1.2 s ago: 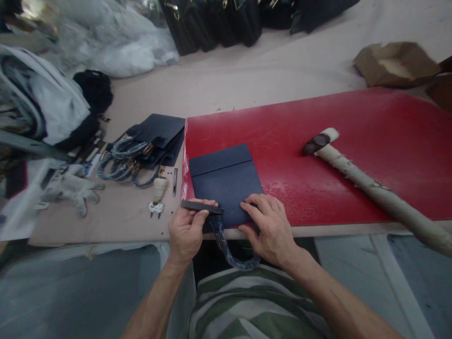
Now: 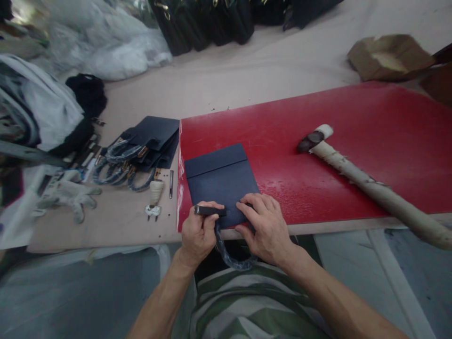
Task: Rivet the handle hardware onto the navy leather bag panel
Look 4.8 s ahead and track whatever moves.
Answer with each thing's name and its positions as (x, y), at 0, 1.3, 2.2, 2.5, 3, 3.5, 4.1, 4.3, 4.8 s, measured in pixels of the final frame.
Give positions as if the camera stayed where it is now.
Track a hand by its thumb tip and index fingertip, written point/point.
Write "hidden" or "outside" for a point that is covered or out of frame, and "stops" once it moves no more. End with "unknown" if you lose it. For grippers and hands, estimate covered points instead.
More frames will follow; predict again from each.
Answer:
hammer with cloth-wrapped handle: (340, 164) (335, 159) hidden hidden (262, 181) (254, 173) stops
flat black metal punch: (210, 211) (218, 213) (220, 209) (220, 208) (219, 213) (218, 221) (212, 209) (212, 208) (217, 209)
left hand: (213, 213)/(216, 207) (223, 215)/(225, 211) (224, 214)/(226, 208) (224, 214)/(226, 209) (223, 214)/(226, 209) (222, 220)/(224, 215) (220, 212)/(223, 206) stops
right hand: (237, 224)/(237, 207) (342, 173)/(353, 171) (303, 258)/(307, 264) (320, 273)/(322, 277) (259, 195)/(268, 195) (250, 193)/(262, 187) stops

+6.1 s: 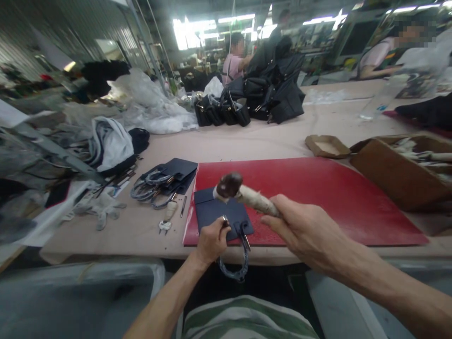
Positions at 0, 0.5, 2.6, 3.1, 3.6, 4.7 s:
hammer with cloth-wrapped handle: (258, 202) (249, 220) (241, 202) (240, 202) (240, 202) (244, 200)
flat black metal punch: (225, 221) (225, 224) (146, 219) stops
thin metal rod punch: (183, 206) (183, 206) (186, 196) (214, 213) (215, 217) (223, 221)
left hand: (227, 226)/(229, 223) (226, 226)/(228, 225) (186, 200)/(183, 201) (218, 214)/(214, 212) (218, 217)/(213, 216) (224, 225)/(227, 224)
right hand: (264, 217)/(273, 220) (263, 232)/(271, 233) (237, 218)/(245, 212) (237, 217)/(245, 212) (237, 217)/(244, 212) (242, 211)/(246, 214)

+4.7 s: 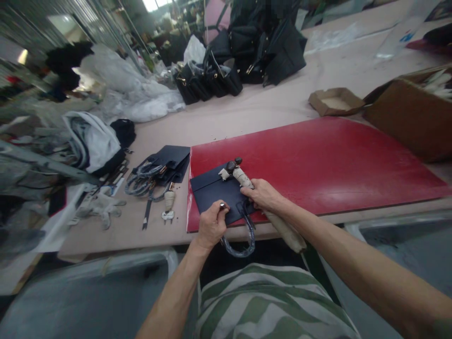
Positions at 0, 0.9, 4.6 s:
navy leather bag panel with handle: (218, 193) (218, 193) (174, 150)
hammer with cloth-wrapped handle: (244, 180) (240, 204) hidden
left hand: (224, 208)/(228, 207) (225, 209)/(228, 208) (143, 215)/(146, 208)
right hand: (243, 191)/(247, 194) (254, 208)/(263, 209) (155, 174)/(156, 172)

